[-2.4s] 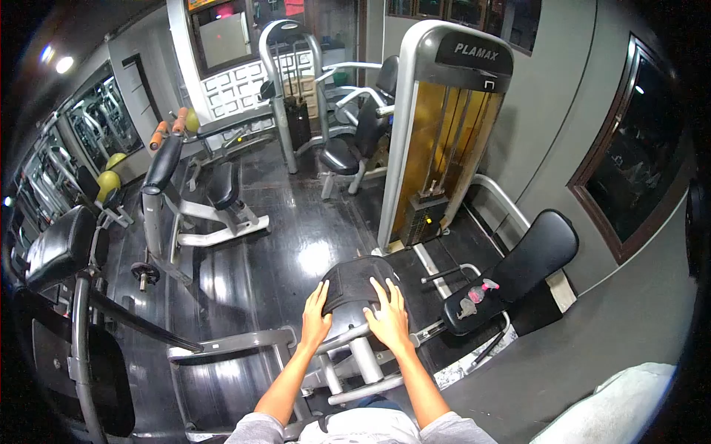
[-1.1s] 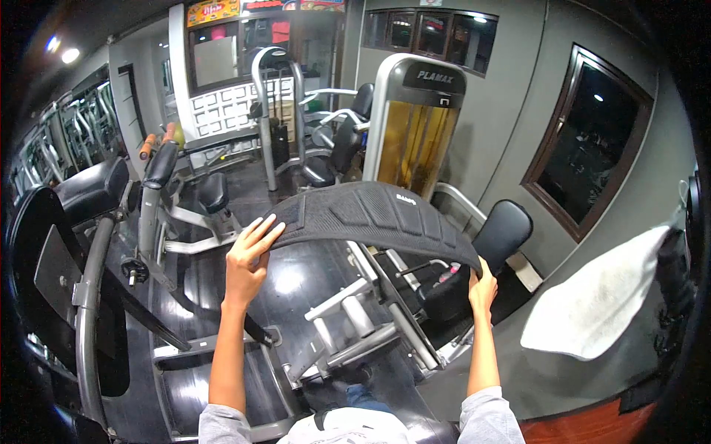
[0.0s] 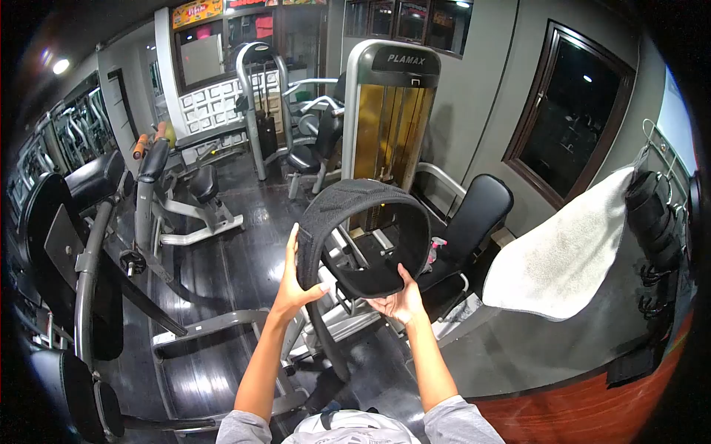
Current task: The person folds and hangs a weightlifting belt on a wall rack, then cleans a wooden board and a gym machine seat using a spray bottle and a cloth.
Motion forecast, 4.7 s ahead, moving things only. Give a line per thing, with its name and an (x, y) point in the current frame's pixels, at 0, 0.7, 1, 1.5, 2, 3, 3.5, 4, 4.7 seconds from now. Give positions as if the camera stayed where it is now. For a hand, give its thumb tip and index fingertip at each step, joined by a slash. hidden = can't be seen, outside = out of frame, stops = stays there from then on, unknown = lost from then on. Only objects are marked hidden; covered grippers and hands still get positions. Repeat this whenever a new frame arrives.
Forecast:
black weightlifting belt: (361, 228) (358, 257) (350, 264) (351, 265) (360, 245) (327, 300) (321, 297) (296, 280) (262, 313)
left hand: (330, 287)/(297, 223) (323, 234)/(330, 234) (300, 228)/(307, 225) (294, 215)/(308, 214) (354, 304)/(334, 296) (233, 242)/(253, 230) (318, 282)/(303, 249) (303, 273)/(287, 259) (258, 295)/(235, 283)
right hand: (399, 262)/(371, 273) (372, 300)/(363, 289) (403, 298)/(396, 288) (394, 307)/(388, 308) (389, 270)/(377, 286) (376, 317)/(380, 302) (362, 307)/(371, 306) (368, 284)/(364, 262) (329, 300)/(322, 274)

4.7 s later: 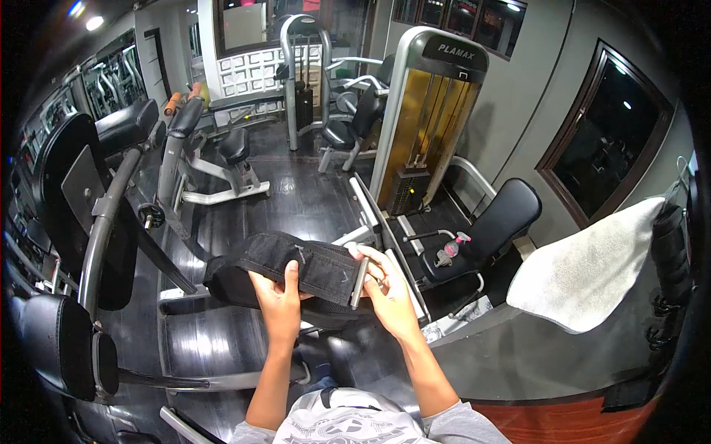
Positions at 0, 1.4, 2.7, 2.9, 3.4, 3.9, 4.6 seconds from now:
black weightlifting belt: (291, 277) (297, 302) (378, 314) (397, 321) (412, 340) (409, 326) (436, 342)
left hand: (291, 259)/(266, 243) (326, 287)/(324, 278) (403, 314)/(391, 266) (401, 328)/(399, 280) (400, 342)/(406, 297) (413, 304)/(413, 296) (435, 334)/(444, 331)
right hand: (363, 274)/(360, 246) (370, 265)/(373, 247) (445, 270)/(450, 254) (483, 278)/(492, 263) (564, 252)/(569, 242) (583, 204)/(583, 192) (578, 182)/(587, 173)

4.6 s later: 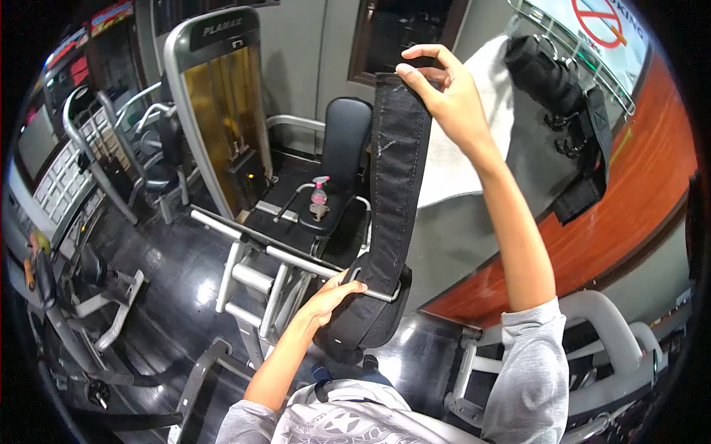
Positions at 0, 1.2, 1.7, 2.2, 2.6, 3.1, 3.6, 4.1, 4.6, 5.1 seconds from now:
black weightlifting belt: (372, 300) (385, 276) (387, 289) (388, 280) (382, 283) (387, 295) (378, 278) (369, 290) (368, 286) (378, 287)
left hand: (365, 288)/(370, 276) (378, 253)/(368, 236) (375, 241)/(363, 235) (377, 238)/(359, 227) (370, 243)/(359, 230) (384, 271)/(372, 249) (365, 266)/(360, 241) (358, 274)/(351, 263) (360, 272)/(353, 253) (377, 257)/(372, 251)
right hand: (401, 68)/(406, 55) (402, 228)/(414, 227) (398, 318)/(408, 315) (394, 307)/(408, 305) (400, 305)/(410, 298) (388, 238)/(403, 248) (375, 206)/(373, 191) (340, 200)/(333, 199) (353, 152)/(350, 150) (381, 148)/(377, 145)

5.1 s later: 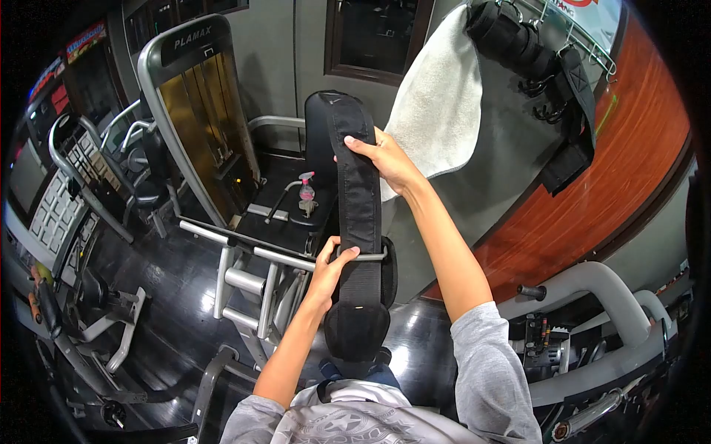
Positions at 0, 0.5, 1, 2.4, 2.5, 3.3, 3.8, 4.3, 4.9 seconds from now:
black weightlifting belt: (360, 277) (367, 283) (366, 275) (387, 256) (387, 257) (368, 247) (363, 248) (363, 249) (397, 266)
left hand: (357, 247)/(352, 242) (362, 255)/(359, 237) (360, 251)/(357, 250) (335, 190)/(334, 182) (334, 191)/(333, 182) (320, 187)/(320, 181) (312, 182)/(315, 176) (319, 182)/(310, 178) (347, 219)/(334, 204)
right hand: (346, 135)/(344, 134) (353, 113)/(354, 110) (354, 110)/(354, 106) (416, 287)/(410, 276) (411, 296)/(406, 288) (396, 299)/(386, 297) (403, 303)/(388, 299) (398, 310)/(393, 297) (438, 291)/(444, 286)

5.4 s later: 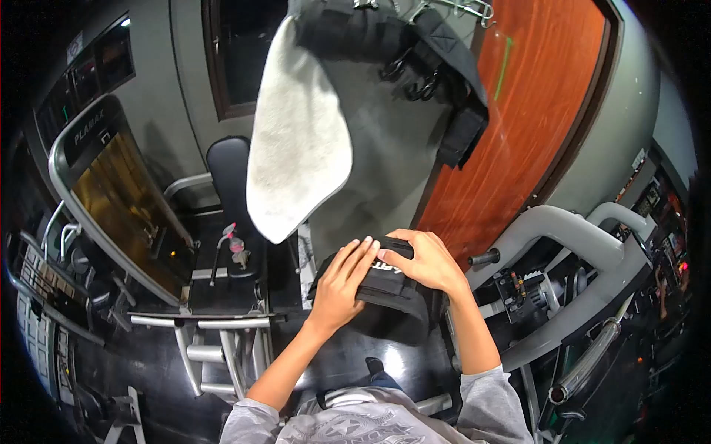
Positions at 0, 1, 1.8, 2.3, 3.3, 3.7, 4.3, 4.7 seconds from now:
black weightlifting belt: (378, 291) (430, 121) (422, 99) (417, 102) (421, 95) (435, 98) stops
left hand: (361, 287)/(375, 241) (429, 35)/outside outside outside (451, 6)/outside (453, 44)/(463, 9) (198, 361)/(184, 342) (196, 421)/(185, 413)
right hand: (381, 255)/(388, 242) (555, 107)/(562, 76) (543, 57)/(544, 33) (541, 58)/(546, 29) (522, 71)/(534, 43) (524, 109)/(524, 80) (220, 344)/(191, 316) (204, 415)/(181, 400)

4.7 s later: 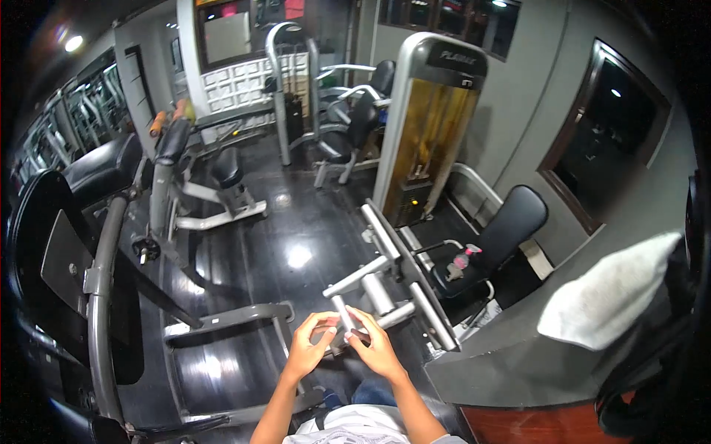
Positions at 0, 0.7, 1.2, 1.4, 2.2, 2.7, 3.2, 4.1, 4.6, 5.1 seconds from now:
left hand: (334, 328)/(337, 314) (315, 247)/(317, 244) (373, 212)/(377, 203) (381, 211)/(378, 215) (381, 215)/(383, 219) (385, 218)/(382, 226) (417, 180)/(418, 189) (457, 223)/(462, 223) (448, 252)/(461, 251) (459, 268)/(466, 267)
right hand: (347, 334)/(348, 306) (359, 234)/(354, 222) (379, 223)/(392, 215) (389, 219)/(404, 217) (408, 234)/(408, 240) (394, 219)/(398, 224) (427, 194)/(435, 202) (455, 230)/(461, 234) (451, 269)/(457, 273) (447, 271)/(456, 276)

